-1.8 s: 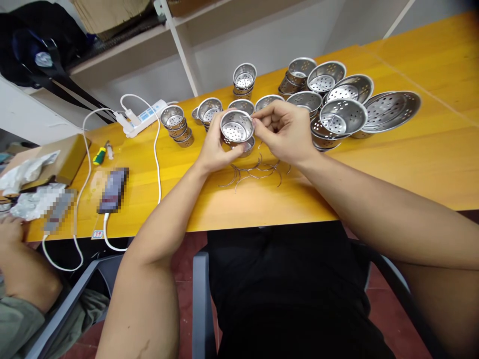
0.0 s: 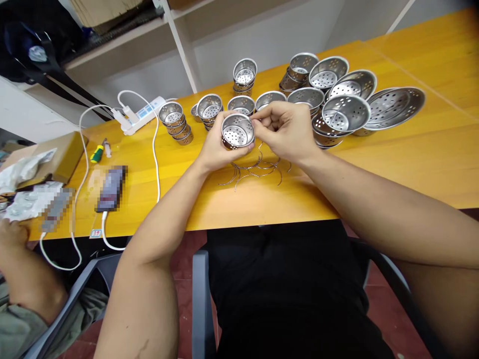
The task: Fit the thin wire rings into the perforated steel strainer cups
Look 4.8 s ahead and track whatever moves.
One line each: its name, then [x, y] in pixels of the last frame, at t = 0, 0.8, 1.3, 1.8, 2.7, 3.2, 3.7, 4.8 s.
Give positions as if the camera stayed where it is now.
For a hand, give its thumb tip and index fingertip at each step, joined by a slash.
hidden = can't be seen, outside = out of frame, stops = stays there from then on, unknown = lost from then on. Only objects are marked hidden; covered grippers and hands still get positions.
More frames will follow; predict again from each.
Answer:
perforated steel strainer cup: [237, 132] [234, 134] [238, 135] [230, 127] [232, 123] [241, 134] stops
thin wire ring: [249, 123] [242, 134] [242, 136] [238, 127] [235, 123] [242, 133] stops
left hand: [249, 151]/[238, 112] [244, 157]/[241, 120] [249, 155]/[244, 121] [242, 143]/[231, 109] [242, 141]/[230, 108] [247, 150]/[236, 121] [222, 122]/[213, 113] [216, 120]/[195, 94]
right hand: [240, 129]/[250, 125] [244, 146]/[249, 136] [239, 145]/[249, 137] [240, 134]/[240, 131] [250, 121]/[239, 107] [251, 131]/[243, 132] [245, 147]/[238, 141] [242, 144]/[240, 130]

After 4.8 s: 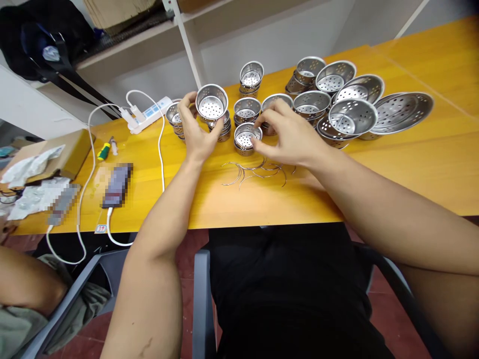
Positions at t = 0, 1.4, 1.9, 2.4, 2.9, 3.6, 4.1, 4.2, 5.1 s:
perforated steel strainer cup: [212, 104] [227, 118] [227, 118] [227, 118] [226, 118] [221, 120] [224, 119] stops
thin wire ring: hidden hidden [246, 168] [246, 164] [245, 163] [242, 156] [261, 129] [264, 109] [262, 114]
left hand: [222, 121]/[203, 94] [237, 139]/[217, 100] [237, 138]/[220, 100] [236, 139]/[219, 101] [237, 137]/[219, 98] [237, 137]/[217, 102] [238, 137]/[219, 100] [237, 136]/[219, 105] [236, 139]/[219, 101]
right hand: [247, 144]/[246, 130] [251, 172]/[251, 172] [248, 165]/[249, 168] [251, 167]/[251, 167] [251, 167]/[253, 165] [243, 154]/[240, 157] [250, 119]/[246, 113] [254, 116]/[251, 109] [260, 117]/[255, 109]

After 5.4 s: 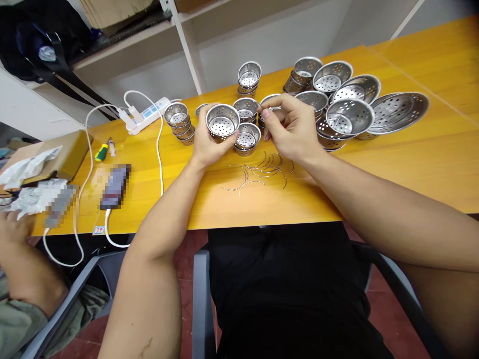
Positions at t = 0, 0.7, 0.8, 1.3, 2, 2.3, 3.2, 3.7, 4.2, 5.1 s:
perforated steel strainer cup: [222, 122] [223, 123] [223, 123] [223, 121] [225, 125] [224, 121] [222, 121] [222, 123] [240, 132] [242, 135]
thin wire ring: [260, 116] [257, 119] [258, 118] [260, 116] [260, 117] [259, 116] [258, 118] [258, 119] [254, 123] [251, 130]
left hand: [234, 140]/[217, 105] [237, 140]/[219, 105] [236, 141]/[219, 105] [233, 141]/[221, 104] [241, 144]/[225, 112] [237, 142]/[221, 106] [235, 140]/[219, 103] [235, 141]/[216, 107] [251, 163]/[238, 110] [251, 159]/[244, 114]
right hand: [261, 113]/[256, 114] [256, 118]/[254, 119] [257, 117]/[254, 118] [258, 115]/[258, 110] [259, 117]/[257, 111] [258, 117]/[257, 113] [256, 117]/[255, 116] [256, 119]/[254, 119] [246, 126]/[253, 128] [249, 132]/[247, 132]

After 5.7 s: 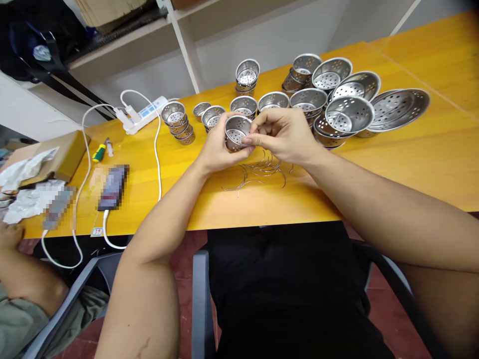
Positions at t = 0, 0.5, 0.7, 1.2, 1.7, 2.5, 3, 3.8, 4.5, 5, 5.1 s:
perforated steel strainer cup: [238, 133] [233, 127] [231, 126] [236, 129] [225, 120] [243, 128] stops
thin wire ring: [245, 137] [245, 125] [242, 125] [239, 130] [227, 121] [244, 128] [242, 130] [242, 130] hidden hidden hidden
left hand: [250, 155]/[243, 114] [245, 148]/[232, 107] [242, 147]/[229, 106] [246, 150]/[235, 105] [236, 142]/[221, 102] [251, 147]/[238, 113] [242, 147]/[236, 120] [225, 127]/[202, 103] [225, 125]/[202, 99] stops
right hand: [239, 148]/[250, 139] [241, 135]/[249, 122] [240, 138]/[246, 130] [244, 144]/[230, 136] [245, 135]/[237, 116] [250, 127]/[246, 122] [242, 131]/[243, 127] [249, 120]/[248, 121] [254, 170]/[252, 171] [266, 169]/[265, 171] [263, 170]/[264, 171]

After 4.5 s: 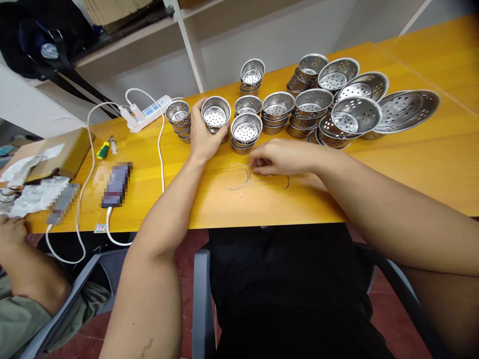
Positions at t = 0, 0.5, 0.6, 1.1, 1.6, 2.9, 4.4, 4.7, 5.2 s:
perforated steel strainer cup: [216, 113] [218, 113] [216, 113] [210, 113] [217, 112] [253, 131] [244, 126] [238, 125] [240, 125]
thin wire ring: [259, 170] [263, 167] [260, 164] [253, 142] [262, 117] [262, 120] [254, 125] [251, 122] [247, 125]
left hand: [229, 124]/[207, 98] [231, 124]/[211, 98] [231, 123]/[210, 97] [229, 120]/[207, 95] [232, 130]/[209, 95] [260, 164]/[255, 109] [257, 148]/[246, 110] [252, 141]/[239, 107] [250, 144]/[238, 104]
right hand: [257, 170]/[256, 171] [270, 169]/[269, 171] [267, 170]/[268, 171] [252, 142]/[250, 146] [259, 117]/[261, 117] [256, 119]/[263, 119] [249, 139]/[256, 124] [249, 136]/[252, 125] [247, 141]/[245, 133]

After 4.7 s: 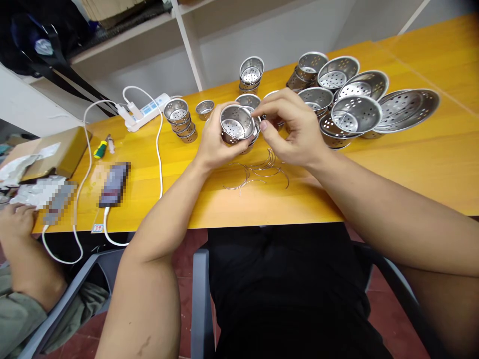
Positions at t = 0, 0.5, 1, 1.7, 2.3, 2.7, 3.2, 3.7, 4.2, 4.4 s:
perforated steel strainer cup: hidden hidden hidden hidden hidden hidden [229, 150] [207, 153] [169, 150] [172, 149]
perforated steel strainer cup: [253, 135] [253, 135] [253, 135] [253, 135] [253, 135] [243, 145] [228, 145] [204, 149] [166, 145] [169, 145]
perforated steel strainer cup: [237, 124] [238, 124] [243, 122] [244, 116] [247, 125] [245, 126] [228, 132] [200, 138] [161, 137] [163, 136]
perforated steel strainer cup: [244, 149] [244, 149] [244, 149] [244, 149] [238, 152] [234, 153] [230, 155] [210, 159] [174, 155] [175, 154]
thin wire ring: [250, 121] [246, 124] [245, 123] [246, 117] [247, 125] [245, 126] [228, 132] [200, 138] [161, 137] [163, 136]
left hand: [250, 140]/[238, 105] [249, 143]/[237, 102] [251, 145]/[242, 101] [249, 141]/[234, 98] [253, 151]/[244, 109] [247, 153]/[246, 119] [233, 156]/[234, 122] [211, 164]/[207, 134] [180, 155]/[162, 135] [174, 151]/[141, 126]
right hand: [248, 135]/[251, 124] [246, 140]/[244, 132] [245, 140]/[233, 133] [247, 132]/[246, 120] [243, 150]/[238, 127] [240, 153]/[236, 132] [241, 149]/[236, 118] [246, 141]/[239, 115] [246, 142]/[239, 119] [246, 141]/[239, 119]

